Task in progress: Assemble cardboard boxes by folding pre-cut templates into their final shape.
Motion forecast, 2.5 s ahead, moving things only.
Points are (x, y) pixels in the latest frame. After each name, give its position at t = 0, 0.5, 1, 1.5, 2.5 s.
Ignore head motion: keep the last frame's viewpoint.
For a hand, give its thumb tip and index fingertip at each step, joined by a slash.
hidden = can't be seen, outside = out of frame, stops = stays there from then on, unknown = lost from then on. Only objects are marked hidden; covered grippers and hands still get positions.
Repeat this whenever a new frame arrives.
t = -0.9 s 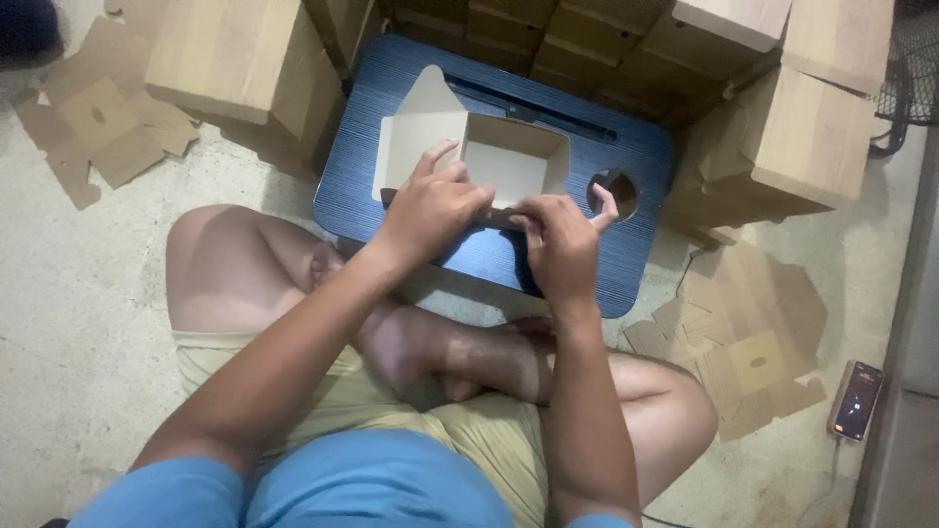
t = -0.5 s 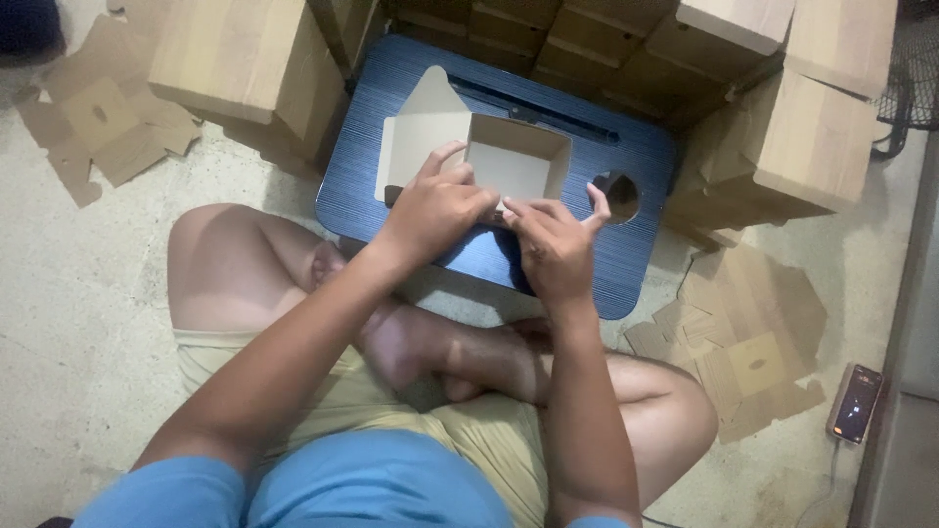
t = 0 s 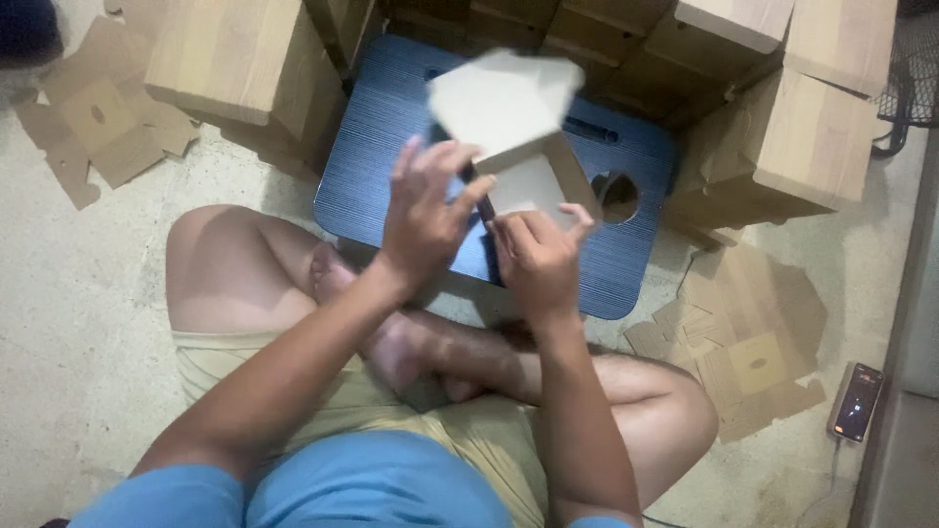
small brown cardboard box with white interior: (521, 154) (525, 173) (488, 184) (471, 179) (495, 245)
left hand: (487, 190)/(483, 182) (518, 298)/(474, 210) (477, 254)/(386, 162) (404, 159)/(377, 124) (466, 210)/(460, 151)
right hand: (492, 224)/(495, 225) (581, 236)/(562, 199) (502, 225)/(514, 209) (580, 214)/(605, 204) (525, 249)/(532, 257)

